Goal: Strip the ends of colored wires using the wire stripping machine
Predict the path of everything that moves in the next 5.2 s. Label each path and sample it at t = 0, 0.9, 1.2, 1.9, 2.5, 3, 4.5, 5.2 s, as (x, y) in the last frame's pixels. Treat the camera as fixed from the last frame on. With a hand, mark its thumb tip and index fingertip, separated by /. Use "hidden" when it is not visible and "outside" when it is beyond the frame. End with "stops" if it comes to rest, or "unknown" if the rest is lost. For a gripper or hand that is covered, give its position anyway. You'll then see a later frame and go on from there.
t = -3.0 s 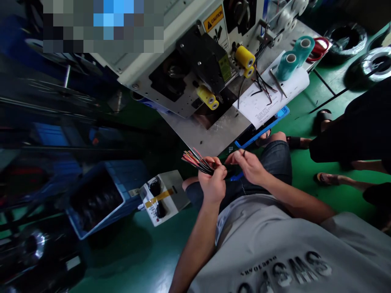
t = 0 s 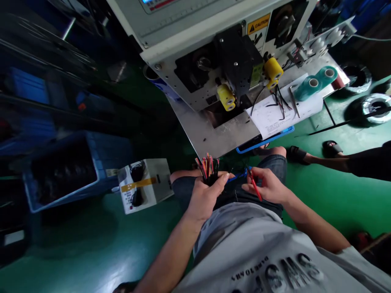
bundle of black cables with colored wire ends: (210, 175) (218, 184) (219, 184) (218, 175) (238, 194) (241, 197) (205, 188) (210, 185)
red-handled scissors: (254, 186) (246, 186) (247, 186) (250, 185) (253, 186) (251, 186) hidden (250, 195)
left hand: (227, 173)/(229, 174) (230, 179)/(233, 175) (232, 179)/(235, 178) (236, 176)/(236, 178) (234, 183)/(236, 173) (237, 183)/(238, 174) (218, 188)/(221, 190) (231, 185)/(231, 185)

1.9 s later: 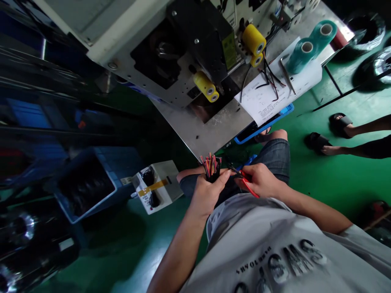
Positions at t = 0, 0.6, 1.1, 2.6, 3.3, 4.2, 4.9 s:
bundle of black cables with colored wire ends: (212, 172) (236, 188) (239, 191) (201, 187) (205, 183) (211, 184) (202, 192)
red-handled scissors: (244, 179) (244, 183) (245, 183) hidden (243, 187) (242, 188) (257, 175)
left hand: (231, 170)/(233, 172) (230, 177)/(231, 167) (233, 177)/(234, 167) (214, 185)/(219, 186) (226, 180)/(228, 180) (229, 182)/(230, 181) (218, 185)/(221, 187)
right hand: (235, 181)/(249, 183) (240, 185)/(250, 184) (240, 187)/(249, 184) unknown

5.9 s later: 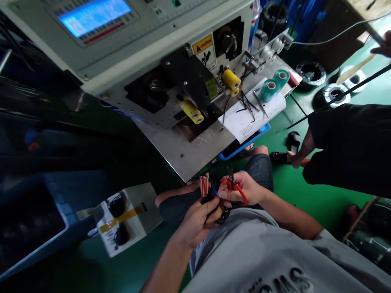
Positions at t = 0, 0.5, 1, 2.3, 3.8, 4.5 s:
bundle of black cables with colored wire ends: (207, 193) (195, 205) (203, 209) (213, 224) (182, 221) (207, 221)
red-handled scissors: (235, 187) (234, 204) (229, 204) (227, 209) (222, 217) (225, 216)
left hand: (219, 196)/(224, 206) (213, 197)/(219, 194) (214, 199)/(219, 203) (213, 207)/(217, 200) (201, 214)/(208, 218) (207, 216)/(211, 212)
right hand: (220, 203)/(221, 198) (225, 208)/(237, 208) (225, 209)/(236, 206) (223, 213)/(233, 210) (218, 221)/(228, 219) (220, 221)/(229, 218)

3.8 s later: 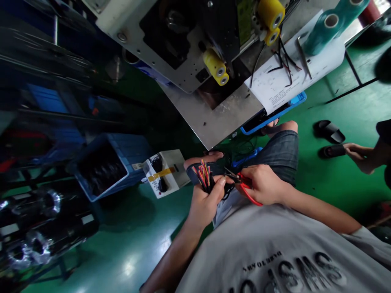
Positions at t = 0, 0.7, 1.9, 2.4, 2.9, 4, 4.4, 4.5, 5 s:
bundle of black cables with colored wire ends: (206, 181) (229, 186) (213, 199) (199, 192) (209, 181) (216, 178) (219, 175) (219, 174) (198, 162)
red-handled scissors: (243, 185) (245, 184) (248, 197) (250, 177) (247, 169) (253, 168) (254, 170) (256, 170) (276, 152)
left hand: (224, 178)/(230, 182) (229, 180)/(233, 178) (230, 199)/(235, 209) (219, 188)/(225, 196) (229, 180)/(234, 189) (235, 174)/(237, 183) (234, 174)/(235, 184) (235, 173)/(236, 184) (219, 155)/(225, 157)
right hand: (239, 187)/(249, 187) (240, 187)/(249, 187) (244, 201)/(256, 199) (235, 183)/(246, 183) (232, 175)/(234, 177) (235, 176)/(237, 174) (235, 175)/(240, 175) (238, 171)/(242, 173) (259, 150)/(261, 153)

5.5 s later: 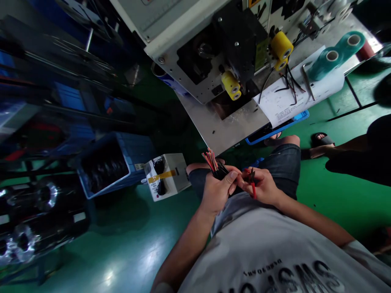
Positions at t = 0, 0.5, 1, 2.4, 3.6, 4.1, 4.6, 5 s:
bundle of black cables with colored wire ends: (217, 169) (222, 170) (228, 173) (247, 197) (242, 197) (238, 191) (227, 176) (233, 185)
red-handled scissors: (252, 181) (260, 177) (266, 165) (253, 182) (256, 188) stops
left hand: (237, 170)/(238, 175) (238, 167)/(241, 173) (245, 172)/(246, 177) (242, 181)/(250, 170) (243, 182)/(244, 176) (241, 182)/(245, 180) (246, 176)/(241, 185) (241, 178)/(242, 175)
right hand: (239, 184)/(238, 180) (244, 180)/(243, 176) (252, 166)/(255, 171) (247, 186)/(256, 188) (250, 190)/(260, 191) (249, 188)/(260, 189) (247, 183)/(259, 185) (248, 187)/(258, 190)

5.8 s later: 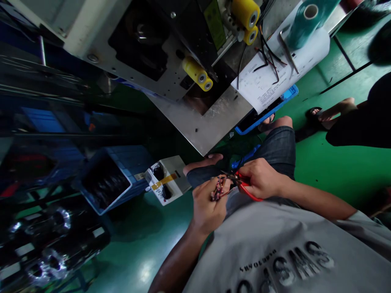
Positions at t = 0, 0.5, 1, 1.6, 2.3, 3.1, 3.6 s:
bundle of black cables with colored wire ends: (219, 190) (208, 176) (189, 199) (192, 196) (187, 217) (205, 188) (207, 184)
red-handled scissors: (243, 183) (242, 183) (258, 164) (233, 194) (263, 173) (229, 170) (231, 165)
left hand: (227, 182)/(233, 185) (227, 180)/(222, 195) (206, 198)/(206, 213) (213, 193)/(219, 198) (205, 205)/(209, 215) (223, 185)/(229, 193) (228, 183)/(230, 196)
right hand: (237, 186)/(248, 184) (235, 185)/(249, 181) (248, 158)/(259, 167) (229, 198)/(237, 194) (243, 168)/(260, 176) (213, 186)/(219, 179) (217, 179)/(219, 175)

